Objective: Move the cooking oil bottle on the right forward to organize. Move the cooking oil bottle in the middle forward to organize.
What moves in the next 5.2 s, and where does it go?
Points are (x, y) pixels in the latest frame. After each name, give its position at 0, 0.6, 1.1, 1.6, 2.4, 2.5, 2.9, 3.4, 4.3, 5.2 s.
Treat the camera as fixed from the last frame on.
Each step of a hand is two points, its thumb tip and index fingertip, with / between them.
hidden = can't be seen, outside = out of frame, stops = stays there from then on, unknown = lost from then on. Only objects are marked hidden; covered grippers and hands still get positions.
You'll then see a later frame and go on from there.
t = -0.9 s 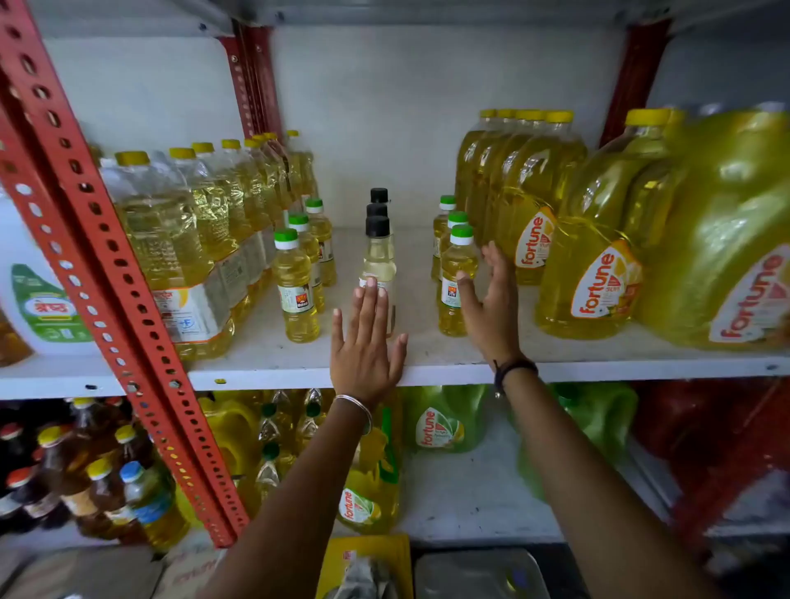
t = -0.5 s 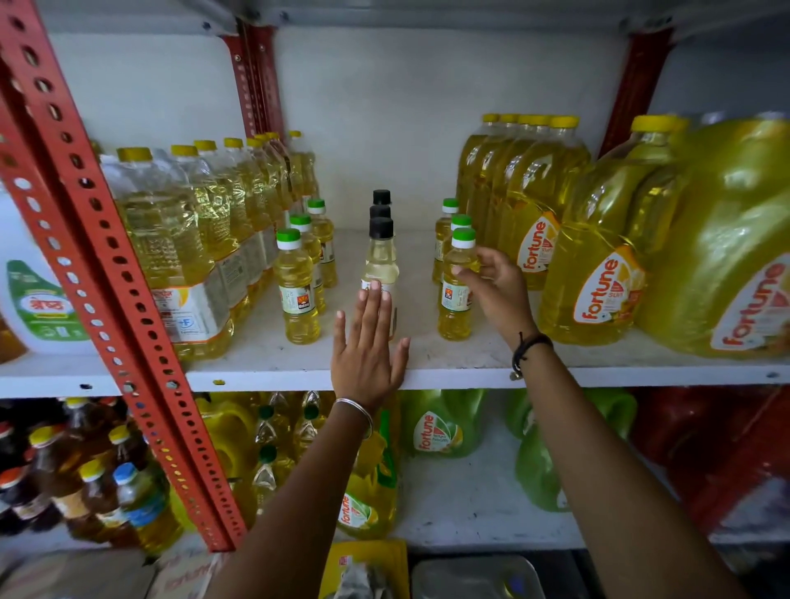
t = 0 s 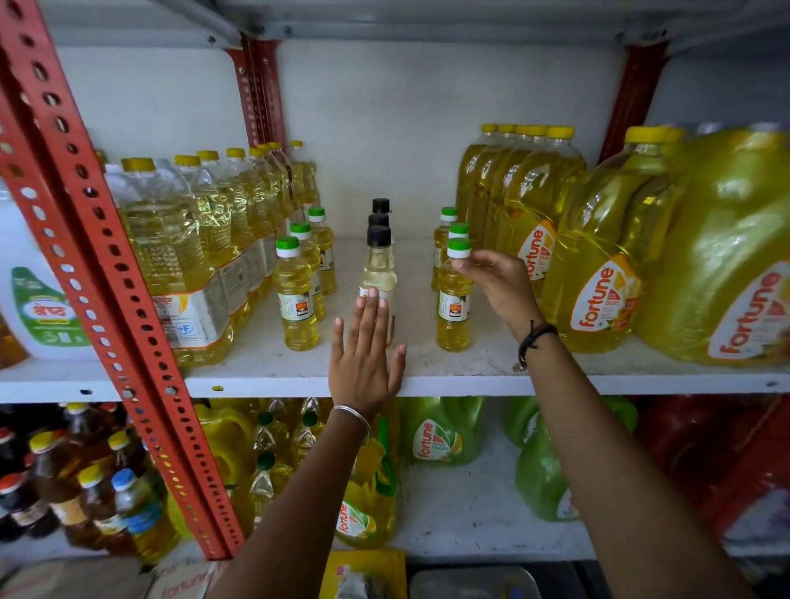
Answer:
small green-capped oil bottle: (454, 298) (455, 299) (465, 307) (474, 316) stops
black-capped pale oil bottle: (379, 284) (379, 284) (379, 284) (379, 284) (379, 284) (379, 284) (378, 290) (379, 293) (376, 296) (376, 310)
left hand: (399, 339)/(375, 294) (398, 340)/(375, 295) (398, 338)/(376, 295) (399, 338)/(376, 296) (346, 338)/(323, 298) (347, 338)/(324, 299) (350, 342)/(326, 298) (350, 342)/(327, 298) (346, 341)/(326, 296) (342, 342)/(327, 299)
right hand: (456, 265)/(457, 256) (456, 264)/(455, 253) (468, 274)/(464, 262) (480, 279)/(472, 262) (439, 266)/(450, 246) (401, 278)/(410, 259) (374, 272)/(373, 261) (366, 270)/(385, 260) (364, 267)/(373, 258) (364, 280)/(371, 266)

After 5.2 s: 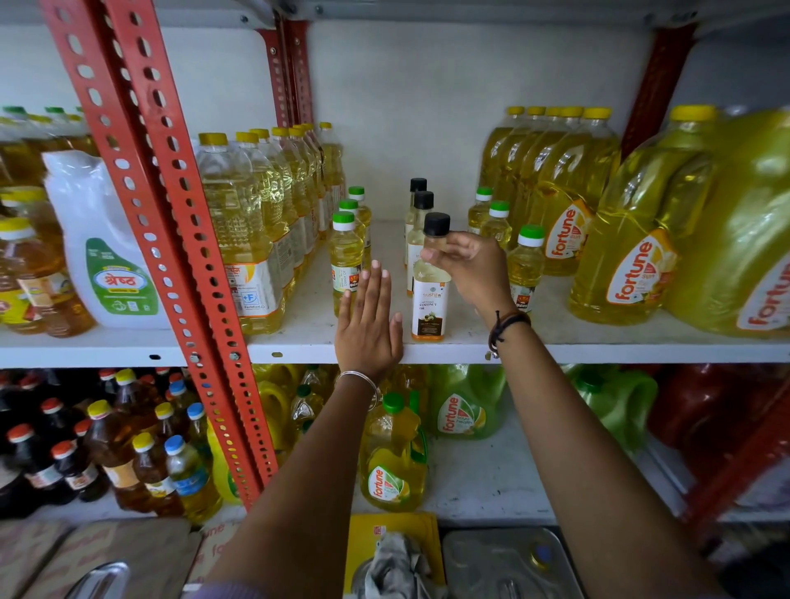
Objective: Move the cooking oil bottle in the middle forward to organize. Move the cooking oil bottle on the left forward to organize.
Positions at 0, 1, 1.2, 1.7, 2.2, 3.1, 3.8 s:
small green-capped oil bottle: (347, 267) (347, 267) (347, 267) (344, 270) (352, 273) (342, 283) (341, 286)
left hand: (394, 312)/(379, 272) (313, 298)/(292, 259) (303, 301)/(283, 262) stops
right hand: (421, 252)/(427, 239) (371, 254)/(384, 234) (358, 256)/(367, 239) (337, 236)/(338, 231) (342, 235)/(345, 230) (332, 244)/(339, 238) (327, 246)/(338, 241)

